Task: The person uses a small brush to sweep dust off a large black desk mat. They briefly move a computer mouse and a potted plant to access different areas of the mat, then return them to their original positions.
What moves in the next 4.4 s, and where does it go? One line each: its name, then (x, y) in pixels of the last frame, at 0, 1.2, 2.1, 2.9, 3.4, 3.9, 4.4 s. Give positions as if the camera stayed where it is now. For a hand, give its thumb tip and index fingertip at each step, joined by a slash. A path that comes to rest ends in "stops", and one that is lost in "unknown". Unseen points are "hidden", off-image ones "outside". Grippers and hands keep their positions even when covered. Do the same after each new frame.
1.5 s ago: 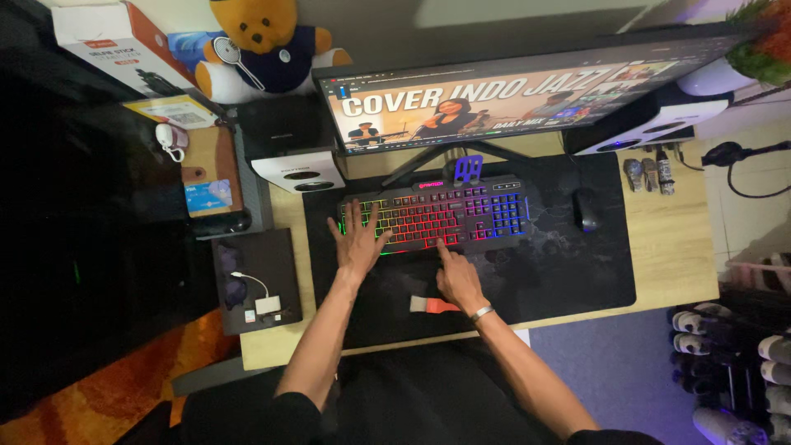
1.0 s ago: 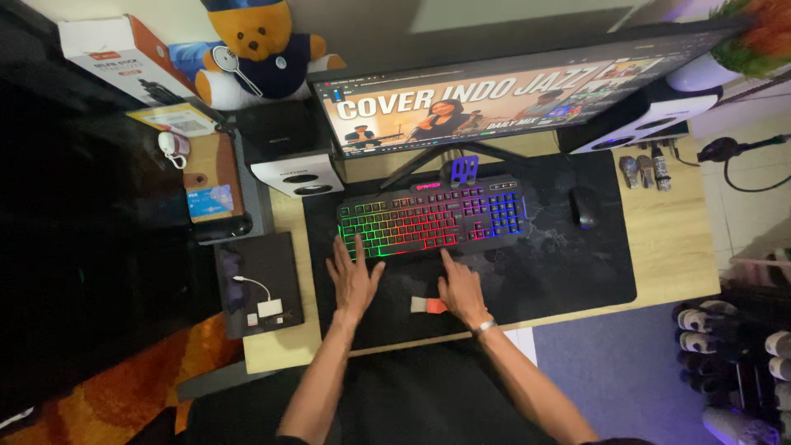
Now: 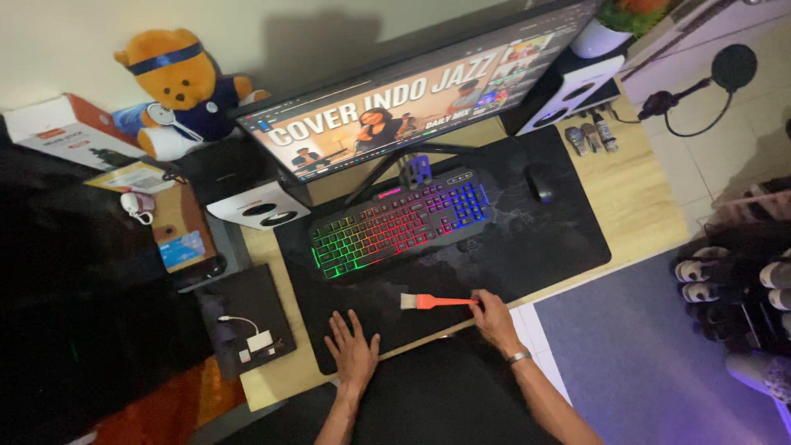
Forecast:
small orange-handled brush: (434, 302) (638, 270) (724, 246) (684, 257) (688, 255) (634, 274) (679, 233)
left hand: (376, 336)/(349, 312) (483, 338)/(451, 306) (495, 335)/(460, 305) (498, 335)/(462, 303) (497, 335)/(460, 305) (498, 336)/(461, 306) (503, 339)/(464, 307)
right hand: (471, 304)/(475, 296) (672, 276)/(667, 276) (715, 252)/(708, 246) (684, 265)/(673, 258) (696, 263)/(683, 256) (662, 273)/(649, 270) (679, 244)/(665, 240)

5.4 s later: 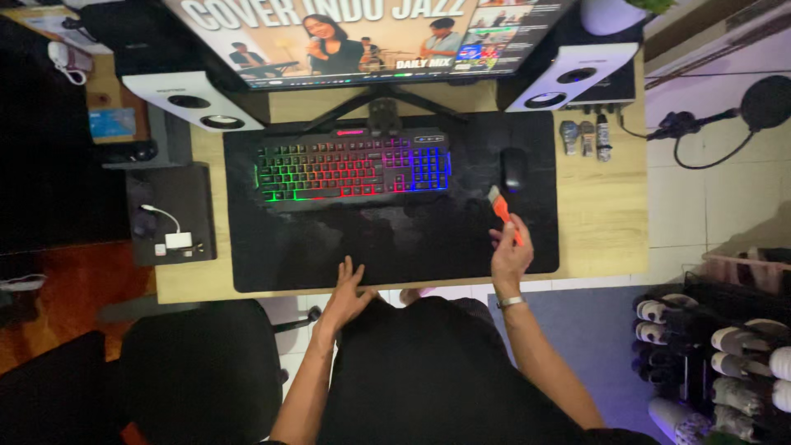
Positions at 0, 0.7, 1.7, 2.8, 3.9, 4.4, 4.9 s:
small orange-handled brush: (504, 213) (353, 259) (263, 280) (214, 293) (189, 284) (253, 266) (328, 223)
left hand: (374, 293)/(362, 266) (304, 281)/(296, 269) (248, 318)/(230, 301) (238, 318)/(228, 301) (197, 326)/(191, 319) (232, 305)/(224, 295) (279, 274)/(268, 257)
right hand: (503, 223)/(502, 216) (368, 264)/(361, 258) (275, 280)/(273, 275) (225, 277)/(221, 280) (199, 284)/(197, 283) (265, 267)/(260, 266) (339, 232)/(336, 226)

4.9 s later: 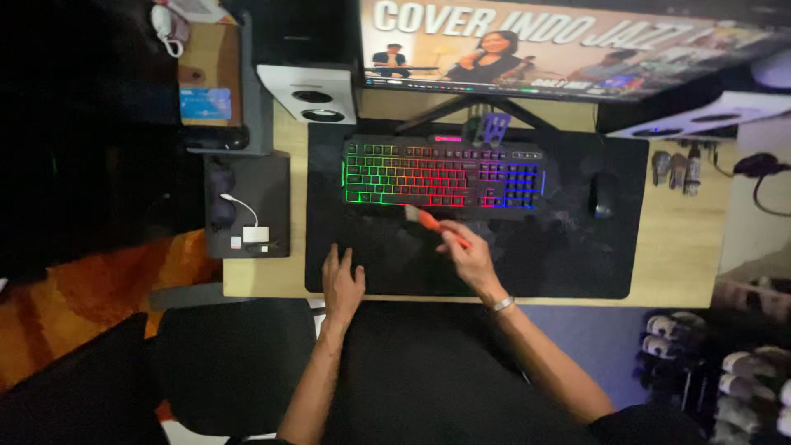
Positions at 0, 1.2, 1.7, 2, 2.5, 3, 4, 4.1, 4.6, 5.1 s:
small orange-handled brush: (433, 224) (509, 279) (604, 244) (598, 266) (654, 284) (599, 317) (638, 320) (582, 324) (526, 318) (455, 317)
left hand: (359, 267)/(347, 249) (446, 265)/(436, 233) (460, 278)/(449, 243) (476, 285)/(465, 248) (487, 294)/(476, 257) (493, 299)/(480, 263) (487, 308)/(484, 277) (480, 312)/(479, 281) (397, 340)/(382, 313) (369, 383)/(348, 364)
right hand: (446, 236)/(439, 228) (527, 275)/(516, 272) (612, 259)/(605, 250) (618, 277)/(606, 268) (663, 297)/(640, 302) (623, 324)/(607, 317) (642, 328)/(636, 316) (606, 332)/(595, 320) (546, 333)/(536, 321) (472, 327)/(464, 315)

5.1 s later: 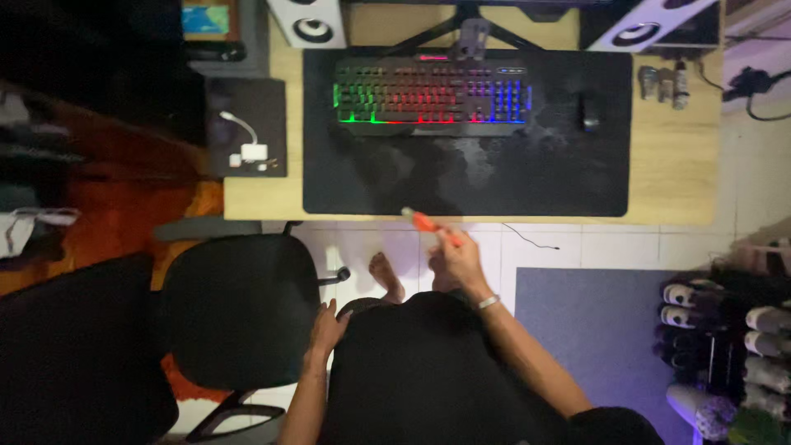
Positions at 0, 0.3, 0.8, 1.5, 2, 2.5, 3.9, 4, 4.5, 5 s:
small orange-handled brush: (429, 225) (439, 229) (399, 214) (329, 222) (304, 195) (274, 124) (202, 211) (181, 190) (191, 189) (217, 193)
left hand: (351, 309)/(332, 294) (328, 326)/(312, 313) (319, 343)/(300, 333) (323, 336)/(309, 341) (326, 328)/(315, 331) (326, 319)/(318, 324) stops
right hand: (445, 232)/(439, 225) (443, 234)/(439, 228) (401, 220)/(400, 214) (338, 212)/(336, 210) (316, 199)/(316, 196) (280, 125)/(280, 123) (205, 206)/(204, 204) (188, 192)/(182, 187) (199, 192)/(192, 188) (229, 199)/(236, 197)

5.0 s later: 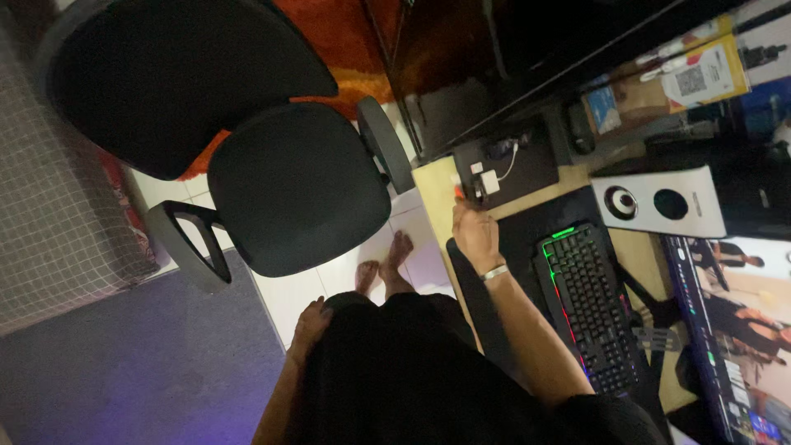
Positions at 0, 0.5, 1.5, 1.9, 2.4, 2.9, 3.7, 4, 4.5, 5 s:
small orange-handled brush: (460, 195) (495, 234) (490, 320) (543, 364) (530, 425) outside (558, 395) (585, 439) outside outside
left hand: (334, 305)/(323, 290) (332, 306)/(323, 292) (353, 319)/(349, 297) (386, 315)/(390, 292) (450, 340)/(470, 326) (458, 360)/(485, 349) (468, 374)/(485, 350) stops
right hand: (458, 209)/(459, 212) (505, 247)/(500, 237) (508, 329)/(499, 320) (542, 377)/(543, 366) (533, 440)/(532, 427) outside (560, 408)/(559, 393) outside/(585, 436) outside outside

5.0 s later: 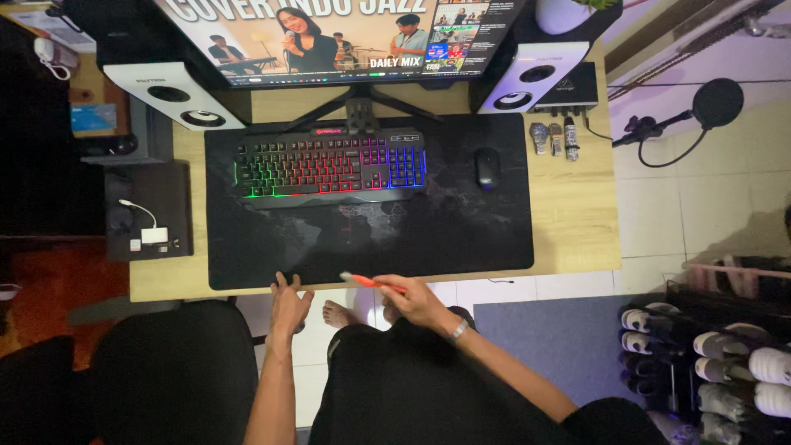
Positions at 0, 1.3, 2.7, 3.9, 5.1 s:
small orange-handled brush: (370, 282) (393, 281) (320, 224) (434, 223) (190, 205)
left hand: (311, 293)/(296, 276) (317, 292)/(295, 273) (259, 289)/(255, 272) (241, 288)/(238, 266) (241, 286)/(237, 265)
right hand: (385, 289)/(375, 282) (407, 281)/(397, 273) (317, 232)/(323, 225) (426, 227)/(435, 222) (198, 220)/(198, 209)

